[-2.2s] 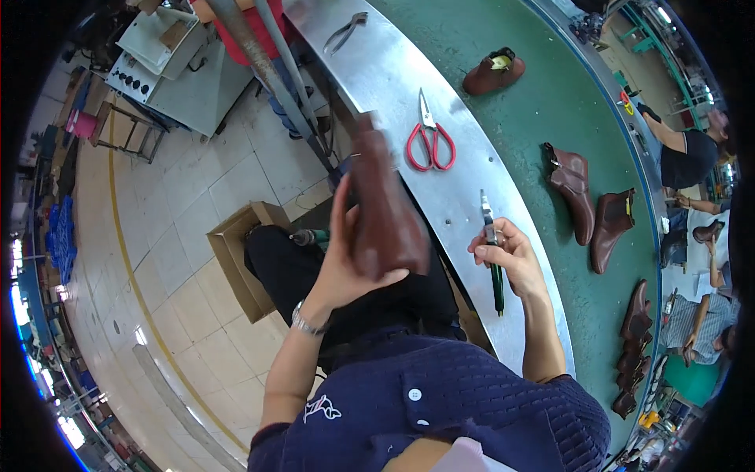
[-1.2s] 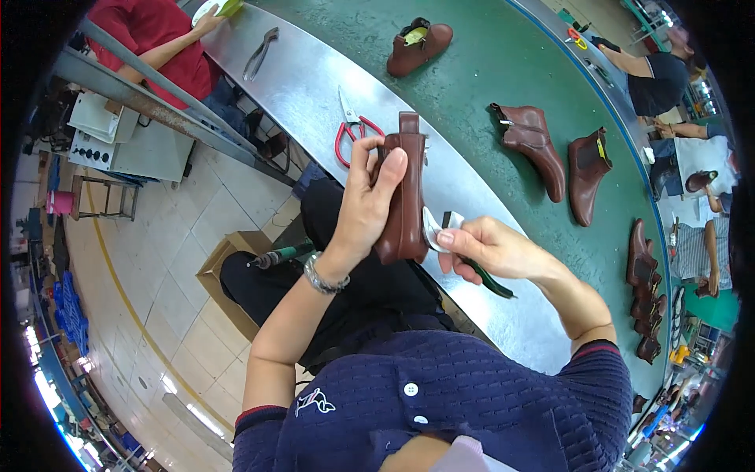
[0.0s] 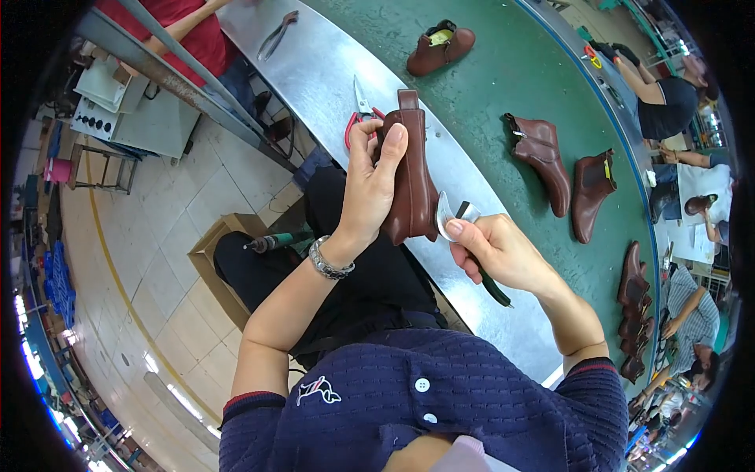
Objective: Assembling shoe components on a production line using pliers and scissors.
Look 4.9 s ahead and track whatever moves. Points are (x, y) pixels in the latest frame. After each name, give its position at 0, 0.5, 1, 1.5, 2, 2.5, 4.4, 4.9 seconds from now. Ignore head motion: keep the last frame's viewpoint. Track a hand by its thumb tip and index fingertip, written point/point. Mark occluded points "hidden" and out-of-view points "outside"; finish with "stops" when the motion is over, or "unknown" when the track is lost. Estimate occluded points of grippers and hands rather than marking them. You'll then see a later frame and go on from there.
brown leather ankle boot: (410, 175) (410, 188) (410, 172) (393, 158) (396, 176) (407, 240) (441, 183) (424, 177)
green-handled lasting pliers: (461, 234) (458, 225) (457, 212) (474, 226) (470, 232) stops
left hand: (394, 126)/(389, 128) (405, 150)/(394, 143) (397, 124)/(388, 125) (370, 113)/(376, 117) (377, 130)/(383, 116) (198, 365)/(223, 316) unknown
right hand: (448, 219)/(465, 265) (440, 230)/(493, 263) (434, 217)/(461, 244) (467, 234)/(476, 228) (442, 182)/(448, 145) (429, 290)/(442, 253) (498, 176)/(503, 136) (457, 163)/(476, 124)

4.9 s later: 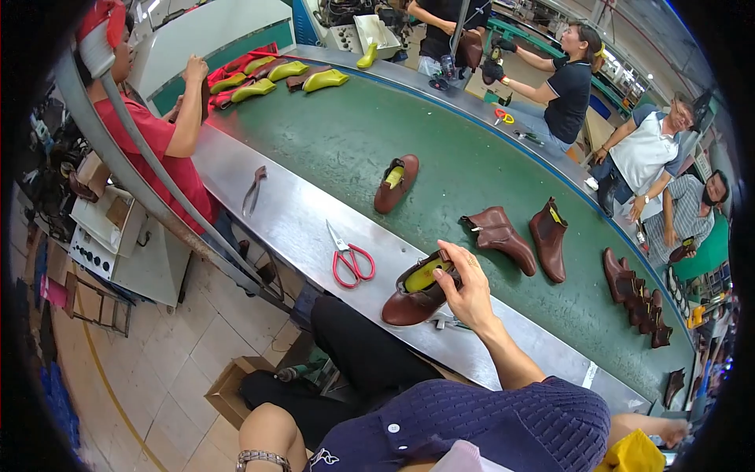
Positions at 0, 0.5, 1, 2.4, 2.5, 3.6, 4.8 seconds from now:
brown leather ankle boot: (419, 293) (411, 295) (411, 293) (407, 274) (407, 274) (460, 211) (455, 214)
right hand: (439, 274)/(443, 242) (424, 276)/(429, 247) (413, 275)/(417, 248) (394, 274)/(386, 257) (394, 274)/(385, 257) (466, 173)/(478, 157) (340, 309)/(318, 304)

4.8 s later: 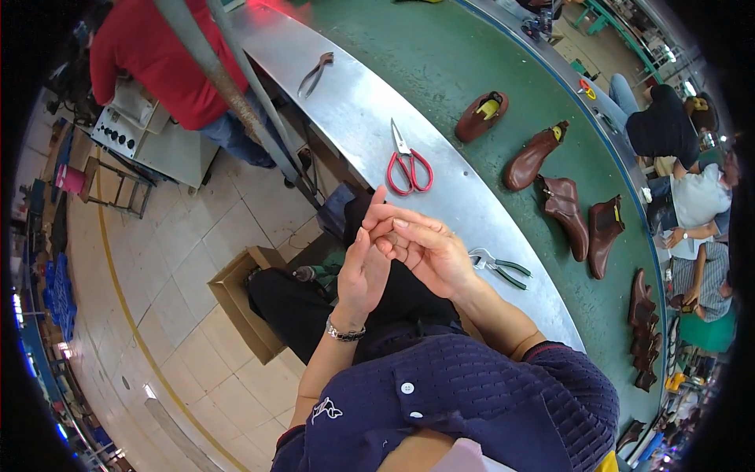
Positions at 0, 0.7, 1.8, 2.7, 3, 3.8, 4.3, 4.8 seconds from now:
brown leather ankle boot: (481, 117) (481, 117) (481, 117) (486, 192) (453, 220) (486, 199) (498, 206) (511, 213)
left hand: (358, 230)/(385, 197) (359, 245)/(381, 211) (338, 265)/(350, 278) (446, 271)/(424, 204) (439, 273)/(427, 215) (483, 262)/(455, 198) (513, 224)/(481, 192) (501, 226)/(478, 188)
right hand: (402, 220)/(376, 208) (394, 236)/(373, 227) (449, 172)/(438, 162) (502, 121)/(511, 148) (450, 161)/(455, 180) (503, 226)/(498, 194) (528, 232)/(518, 211) (517, 234)/(522, 216)

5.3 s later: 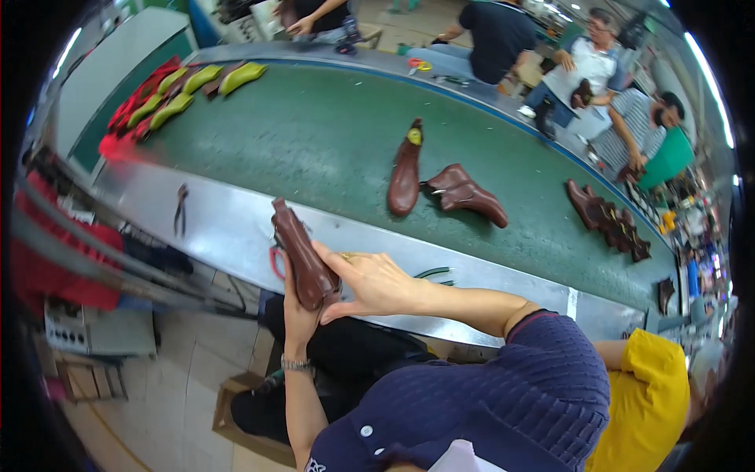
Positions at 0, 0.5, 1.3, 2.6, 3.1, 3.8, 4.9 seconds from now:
brown leather ankle boot: (304, 257) (277, 303) (287, 435) (300, 401) stops
green-handled lasting pliers: (427, 277) (423, 276) (417, 274) (281, 386) (262, 407) (260, 399) (232, 402)
left hand: (334, 291)/(287, 251) (328, 338)/(261, 300) (278, 454)/(276, 444) (296, 422)/(302, 413) (246, 390)/(238, 372) (244, 391)/(238, 375) (247, 387)/(242, 376)
right hand: (325, 318)/(321, 246) (332, 333)/(284, 309) (430, 281)/(419, 262) (300, 392)/(287, 373) (273, 397)/(263, 377) (287, 396)/(264, 377) (267, 385)/(228, 377)

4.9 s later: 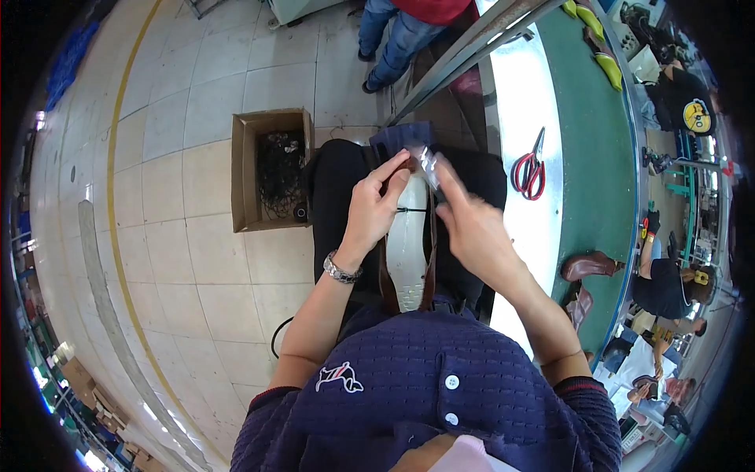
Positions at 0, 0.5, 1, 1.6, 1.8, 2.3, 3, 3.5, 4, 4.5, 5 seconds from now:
brown leather ankle boot: (407, 240) (404, 237) (404, 240) (474, 201) (556, 201) (553, 205) (575, 236) (576, 257) (572, 262) (576, 237) (574, 238)
green-handled lasting pliers: (434, 179) (426, 170) (430, 166) (578, 242) (616, 262) (600, 257) (597, 290) (582, 306) (580, 306) (585, 294) (572, 289)
left hand: (408, 173)/(407, 158) (397, 178)/(398, 162) (384, 213)/(376, 180) (467, 267)/(457, 187) (531, 256)/(549, 163) (514, 259)/(552, 162) (601, 231)/(588, 208) (597, 253)/(586, 233) (593, 257)/(578, 241) (602, 221)/(585, 216) (600, 218)/(583, 212)
right hand: (444, 209)/(442, 156) (448, 200)/(435, 148) (440, 195)/(436, 139) (529, 277)/(551, 220) (554, 287)/(592, 239) (545, 273)/(574, 236) (592, 289)/(576, 273) (580, 290)/(551, 320) (573, 297)/(560, 331) (582, 276)/(554, 304) (563, 284)/(544, 307)

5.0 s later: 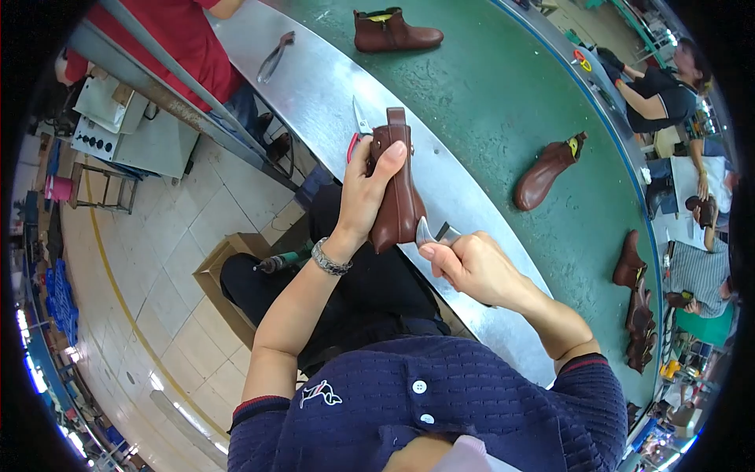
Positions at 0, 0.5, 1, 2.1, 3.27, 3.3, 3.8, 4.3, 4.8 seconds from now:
brown leather ankle boot: (398, 189) (402, 200) (402, 179) (463, 204) (403, 193) (405, 193) (400, 200) (355, 177) (283, 276)
green-handled lasting pliers: (441, 244) (455, 239) (479, 246) hidden (468, 258) (468, 258) (468, 258) (468, 258) hidden
left hand: (398, 143)/(397, 148) (408, 161)/(403, 162) (398, 137)/(398, 144) (489, 210)/(418, 141) (407, 158)/(369, 114) (408, 157)/(366, 113) (382, 175)/(363, 126) (382, 246)/(341, 176) (312, 315)/(254, 272)
right hand: (420, 250)/(446, 276) (430, 239)/(478, 271) (463, 245)/(472, 249) (480, 236)/(484, 210) (421, 227)/(419, 176) (420, 228)/(418, 176) (411, 240)/(423, 186) (391, 219)/(391, 165) (341, 218)/(333, 203)

